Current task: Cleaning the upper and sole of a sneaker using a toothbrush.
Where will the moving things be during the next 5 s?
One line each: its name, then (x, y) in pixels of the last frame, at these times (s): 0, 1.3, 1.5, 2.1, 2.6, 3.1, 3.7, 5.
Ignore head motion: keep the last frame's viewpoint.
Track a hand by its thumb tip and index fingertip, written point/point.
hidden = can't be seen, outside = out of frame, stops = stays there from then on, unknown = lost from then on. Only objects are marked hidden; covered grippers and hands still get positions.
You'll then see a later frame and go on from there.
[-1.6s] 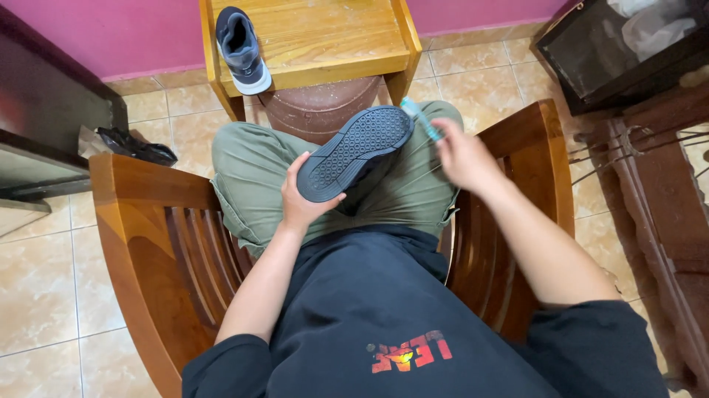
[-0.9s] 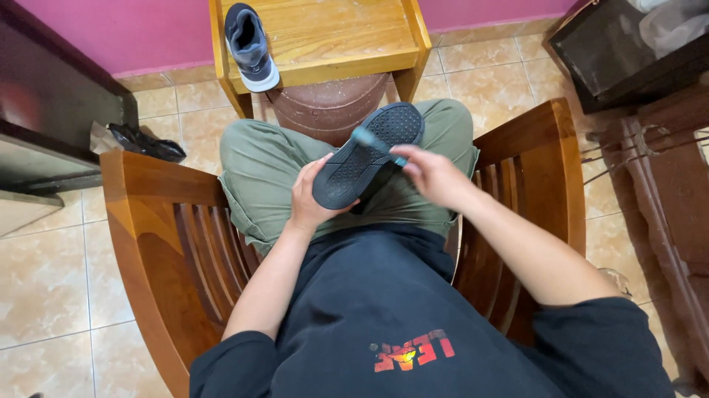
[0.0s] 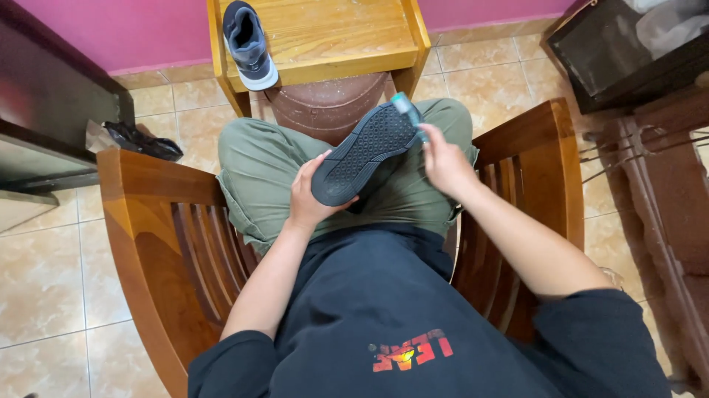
teal toothbrush: (414, 122) (407, 136) (427, 130) (416, 125) (406, 132) (355, 186) (356, 187) (399, 140)
left hand: (359, 197)/(321, 155) (356, 195)/(316, 153) (355, 196)/(317, 153) (355, 195)/(316, 151) (354, 196)/(315, 151) (355, 196)/(315, 154) (355, 196)/(316, 153) (346, 186)/(351, 172)
right hand: (427, 149)/(416, 127) (417, 169)/(410, 146) (429, 162)/(426, 140) (423, 154)/(414, 130) (413, 161)/(404, 136) (381, 201)/(362, 183) (383, 201)/(362, 186) (419, 162)/(422, 159)

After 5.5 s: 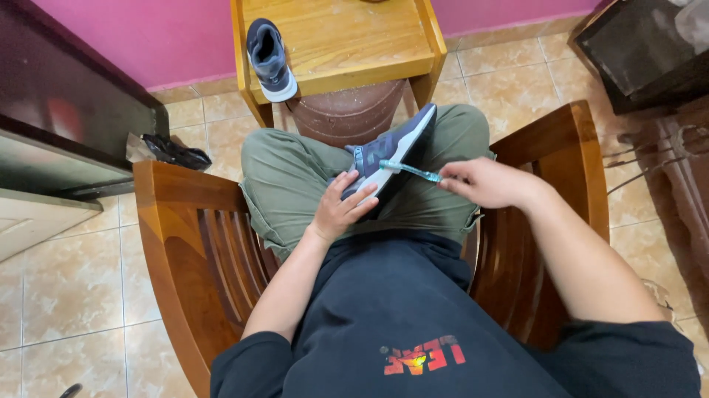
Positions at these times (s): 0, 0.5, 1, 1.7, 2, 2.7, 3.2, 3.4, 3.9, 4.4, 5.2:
navy sneaker with white midsole: (387, 158) (385, 159) (387, 159) (387, 159) (387, 158) (386, 160) (386, 163) (381, 165) (377, 170) stops
teal toothbrush: (417, 171) (432, 143) (430, 151) (452, 122) (452, 129) (424, 128) (418, 131) (414, 130) (412, 140) (410, 142) (407, 145)
left hand: (369, 203)/(381, 199) (369, 202)/(380, 195) (371, 204)/(382, 198) (373, 203)/(384, 198) (372, 202)/(383, 197) (365, 197)/(370, 183) (368, 203)/(353, 174) (366, 206)/(327, 160) (339, 172)/(322, 156) stops
right hand: (444, 186)/(442, 185) (451, 168)/(453, 168) (453, 170)/(451, 172) (468, 146)/(469, 147) (470, 151)/(467, 154) (439, 148)/(436, 159) (431, 154)/(430, 164) (431, 153)/(432, 161) (428, 162)/(432, 166) (424, 165)/(430, 166) (423, 168)/(430, 167)

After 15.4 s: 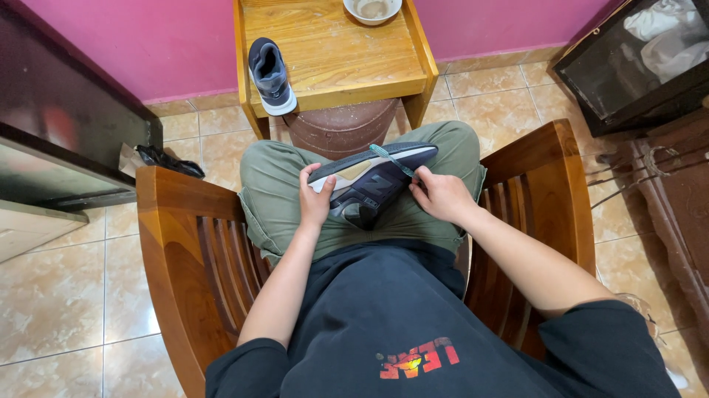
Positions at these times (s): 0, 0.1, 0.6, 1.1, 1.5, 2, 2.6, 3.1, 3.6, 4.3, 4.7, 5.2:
navy sneaker with white midsole: (370, 180) (370, 180) (370, 179) (371, 180) (370, 179) (370, 180) (370, 180) (370, 180) (370, 180) (372, 179) (362, 200) (351, 212)
teal toothbrush: (395, 163) (396, 162) (396, 162) (396, 162) (395, 162) (396, 162) (395, 162) (395, 163) (385, 184) (391, 183) (384, 190) (376, 211)
left hand: (335, 175)/(318, 164) (335, 175)/(318, 164) (334, 175)/(319, 165) (335, 175)/(318, 165) (335, 175)/(318, 164) (335, 175)/(318, 164) (335, 174)/(319, 165) (335, 174)/(319, 164) (336, 174)/(319, 164) (337, 175)/(321, 168) (335, 204)/(321, 189) (323, 221)/(309, 217)
right hand: (411, 189)/(419, 181) (411, 189)/(419, 181) (411, 190)/(419, 181) (411, 190)/(418, 181) (412, 190)/(418, 180) (412, 189)/(418, 180) (411, 190)/(418, 181) (411, 190)/(417, 180) (405, 191)/(413, 195) (409, 190)/(417, 198) (404, 200)/(412, 209) (392, 220)/(400, 229)

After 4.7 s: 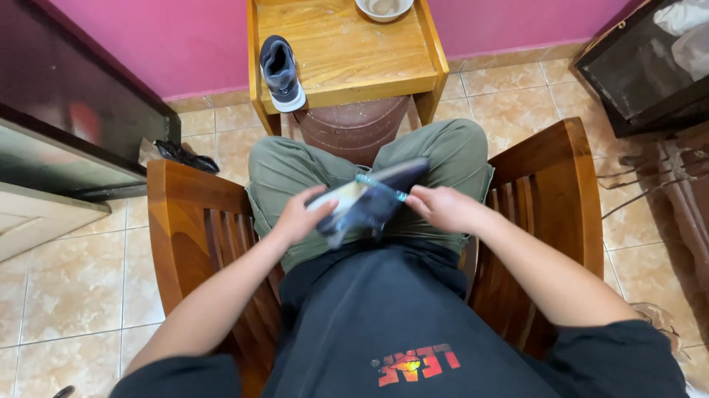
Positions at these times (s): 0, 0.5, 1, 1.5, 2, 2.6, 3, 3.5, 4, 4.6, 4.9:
navy sneaker with white midsole: (367, 200) (355, 211) stops
teal toothbrush: (388, 190) (380, 211) (394, 194) (399, 185) (396, 187) (395, 195) (396, 197) (385, 208) (371, 224) (393, 186) (396, 189)
left hand: (338, 204)/(326, 188) (326, 221)/(314, 216) (325, 221)/(310, 214) (327, 234)/(310, 200) (329, 264)/(317, 200) (330, 263)/(319, 203) (330, 262)/(318, 204) (331, 263)/(319, 205) (331, 263)/(318, 205) (330, 257)/(315, 195) (328, 257)/(317, 199)
right hand: (407, 201)/(416, 210) (396, 221)/(404, 229) (411, 207)/(420, 215) (412, 206)/(425, 213) (412, 212)/(419, 215) (408, 210)/(416, 218) (414, 210)/(421, 220) (403, 221)/(408, 228) (393, 230)/(401, 238) (404, 206)/(413, 210) (406, 204)/(417, 211)

